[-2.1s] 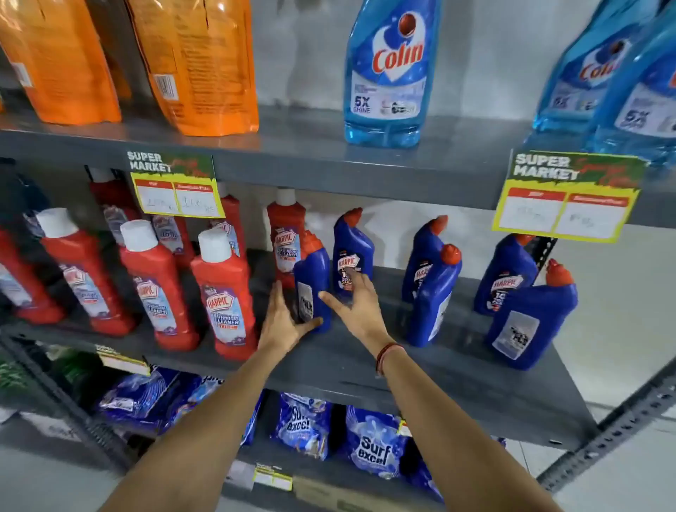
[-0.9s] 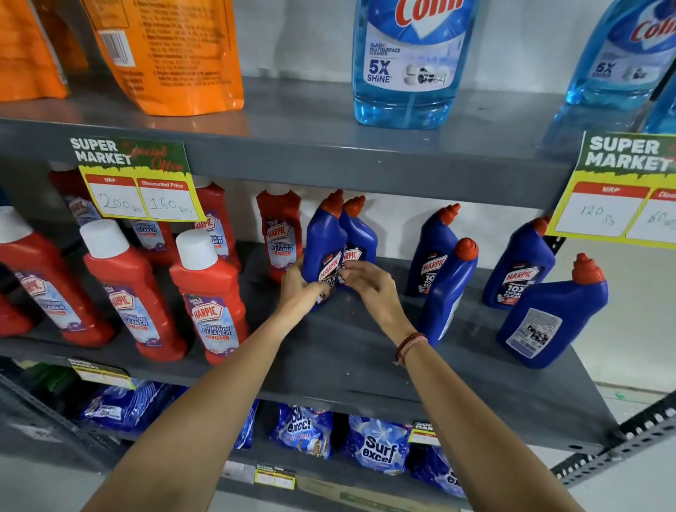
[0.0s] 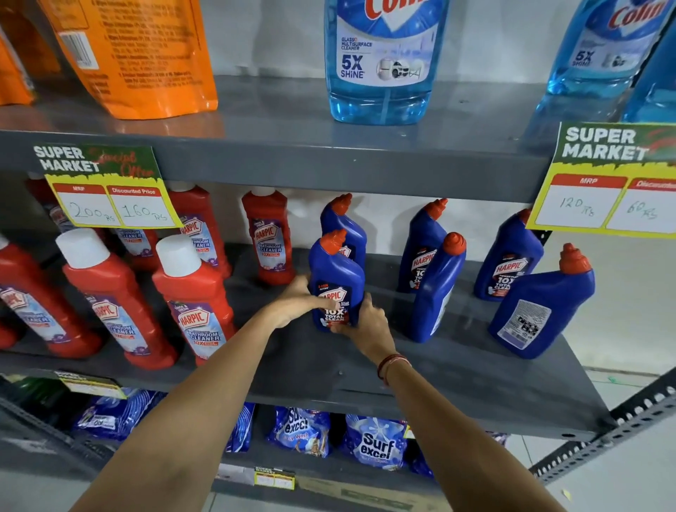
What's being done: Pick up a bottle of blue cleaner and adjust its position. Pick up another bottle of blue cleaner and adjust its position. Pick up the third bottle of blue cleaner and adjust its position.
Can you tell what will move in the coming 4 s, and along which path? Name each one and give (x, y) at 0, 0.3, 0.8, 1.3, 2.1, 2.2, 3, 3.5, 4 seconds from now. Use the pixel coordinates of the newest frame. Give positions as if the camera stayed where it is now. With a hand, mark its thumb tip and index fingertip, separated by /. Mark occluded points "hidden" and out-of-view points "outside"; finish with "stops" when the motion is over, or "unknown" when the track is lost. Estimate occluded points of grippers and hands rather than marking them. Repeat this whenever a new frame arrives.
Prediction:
blue Harpic cleaner bottle: (436, 288) (436, 288) (436, 288) (433, 280) (432, 267) (419, 262) (416, 280) stops
left hand: (340, 307)/(335, 282) (338, 310)/(333, 286) (393, 347)/(388, 328) (436, 318)/(419, 309) (442, 310)/(423, 289) (431, 303)/(423, 296) (409, 311)/(403, 289) (436, 325)/(418, 312) (537, 349)/(509, 313)
right hand: (330, 328)/(354, 301) (331, 329)/(356, 302) (431, 312)/(450, 311) (434, 303)/(435, 283) (419, 261)/(442, 258) (416, 258)/(434, 257) (410, 326)/(431, 291) (469, 330)/(474, 322) (525, 312)/(548, 303)

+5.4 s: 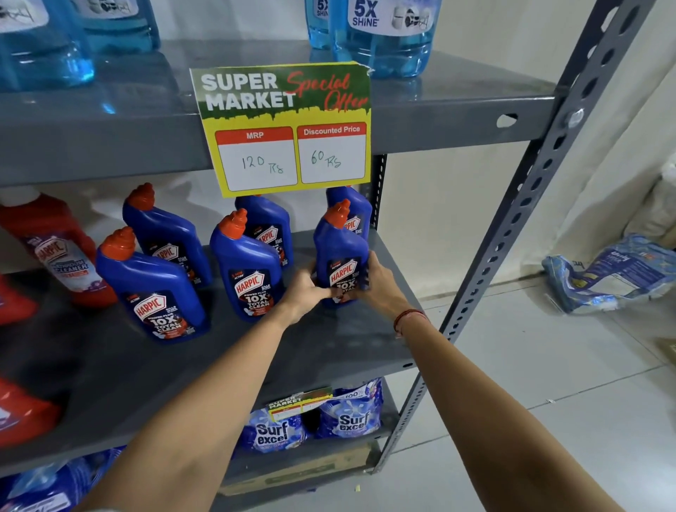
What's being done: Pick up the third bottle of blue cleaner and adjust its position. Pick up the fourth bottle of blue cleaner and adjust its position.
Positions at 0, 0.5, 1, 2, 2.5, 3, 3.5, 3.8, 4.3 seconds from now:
blue Harpic cleaner bottle: (246, 268) (246, 268) (246, 268) (246, 268) (246, 268) (246, 268) (255, 271) (273, 291) (283, 313)
blue Harpic cleaner bottle: (341, 257) (345, 256) (372, 285) (386, 300) stops
left hand: (344, 291)/(337, 269) (339, 297)/(327, 283) (363, 330)/(347, 313) (369, 355)/(361, 339) (368, 355)/(361, 337) (256, 332)/(237, 313) (253, 314)/(242, 302) (268, 338)/(256, 321) (279, 361)/(267, 343)
right hand: (341, 293)/(356, 255) (346, 295)/(358, 263) (374, 329)/(388, 297) (393, 348)/(401, 323) (393, 346)/(401, 327) (322, 348)/(326, 340) (272, 323)/(283, 288) (282, 335)/(298, 307) (294, 358)/(309, 327)

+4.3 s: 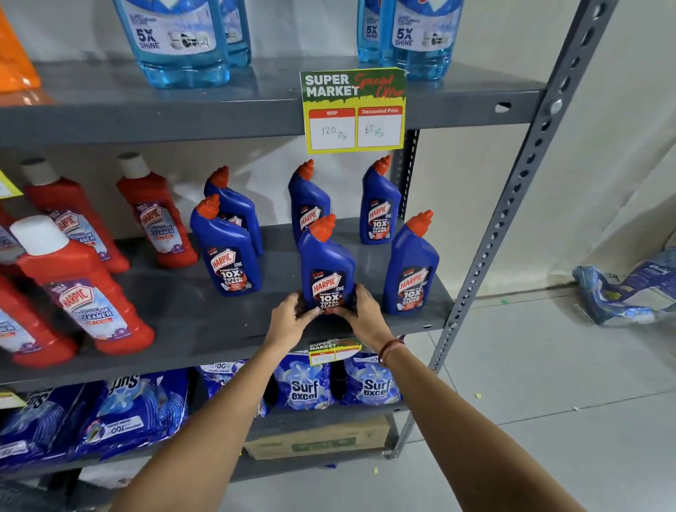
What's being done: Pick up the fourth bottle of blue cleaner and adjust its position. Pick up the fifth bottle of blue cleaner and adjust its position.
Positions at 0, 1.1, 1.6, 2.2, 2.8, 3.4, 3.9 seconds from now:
blue Harpic cleaner bottle: (225, 250) (225, 250) (225, 250) (229, 250) (232, 278) (230, 280) (227, 282)
left hand: (320, 310)/(310, 297) (305, 318)/(297, 301) (219, 297)/(211, 289) (228, 288)/(220, 277) (235, 328)/(221, 307) (228, 334)/(219, 312) (220, 336)/(211, 318)
right hand: (332, 308)/(344, 287) (338, 318)/(348, 300) (259, 299)/(265, 286) (237, 283)/(252, 261) (242, 316)/(258, 295) (248, 322)/(259, 299) (250, 324)/(262, 304)

